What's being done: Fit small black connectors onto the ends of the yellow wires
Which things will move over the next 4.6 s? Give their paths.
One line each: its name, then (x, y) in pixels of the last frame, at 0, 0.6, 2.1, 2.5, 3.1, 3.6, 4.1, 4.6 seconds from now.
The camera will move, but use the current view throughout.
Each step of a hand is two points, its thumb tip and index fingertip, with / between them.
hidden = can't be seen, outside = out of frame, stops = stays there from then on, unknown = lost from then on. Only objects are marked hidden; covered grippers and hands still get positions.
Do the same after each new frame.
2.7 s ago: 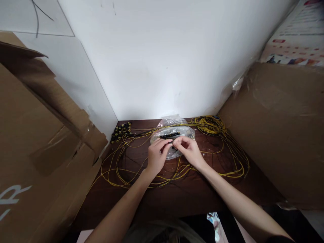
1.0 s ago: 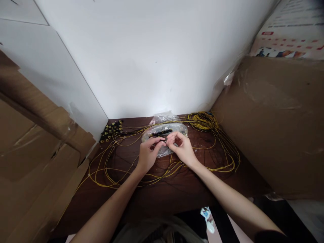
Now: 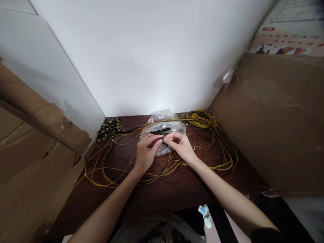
right hand: (164, 140)/(165, 141) (164, 141)/(164, 142) (168, 136)/(167, 137) (169, 134)/(169, 135) (164, 139)/(163, 141) (164, 141)/(164, 143) (164, 141)/(163, 143) (164, 142)/(165, 139)

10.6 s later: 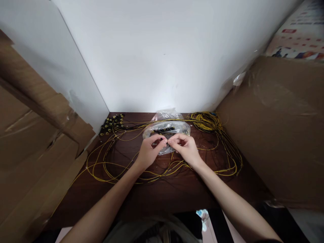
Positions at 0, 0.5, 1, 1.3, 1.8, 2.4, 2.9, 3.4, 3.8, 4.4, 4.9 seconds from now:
left hand: (166, 141)/(168, 143) (166, 140)/(168, 136) (167, 142)/(168, 137) (167, 143)/(168, 137) (167, 143)/(168, 138) (167, 142)/(168, 137) (168, 145)/(169, 138) (167, 142)/(168, 138) (167, 143)/(168, 139) (168, 144)/(171, 141) (165, 142)/(167, 138)
right hand: (169, 141)/(169, 144) (171, 139)/(172, 142) (171, 141)/(172, 145) (171, 141)/(172, 146) (172, 141)/(172, 146) (173, 142)/(173, 147) (173, 142)/(175, 147) (170, 140)/(171, 138) (168, 142)/(173, 141) (170, 145)/(175, 142) (169, 143)/(169, 140)

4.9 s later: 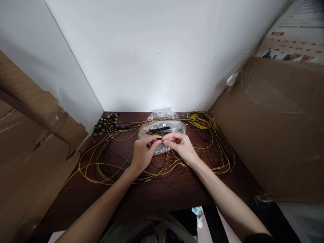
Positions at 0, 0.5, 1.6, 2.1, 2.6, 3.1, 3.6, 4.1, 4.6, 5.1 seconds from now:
right hand: (163, 142)/(163, 140) (164, 142)/(169, 140) (165, 141)/(166, 144) stops

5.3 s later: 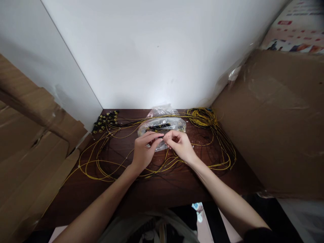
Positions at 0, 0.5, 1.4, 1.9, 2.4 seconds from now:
left hand: (161, 138)/(165, 136) (160, 137)/(162, 133) (161, 139)/(164, 135) (160, 139)/(161, 136) (158, 140)/(157, 139)
right hand: (163, 138)/(165, 142) (164, 137)/(165, 141) (165, 136)/(166, 139) (161, 139)/(162, 141) (161, 143)/(159, 144)

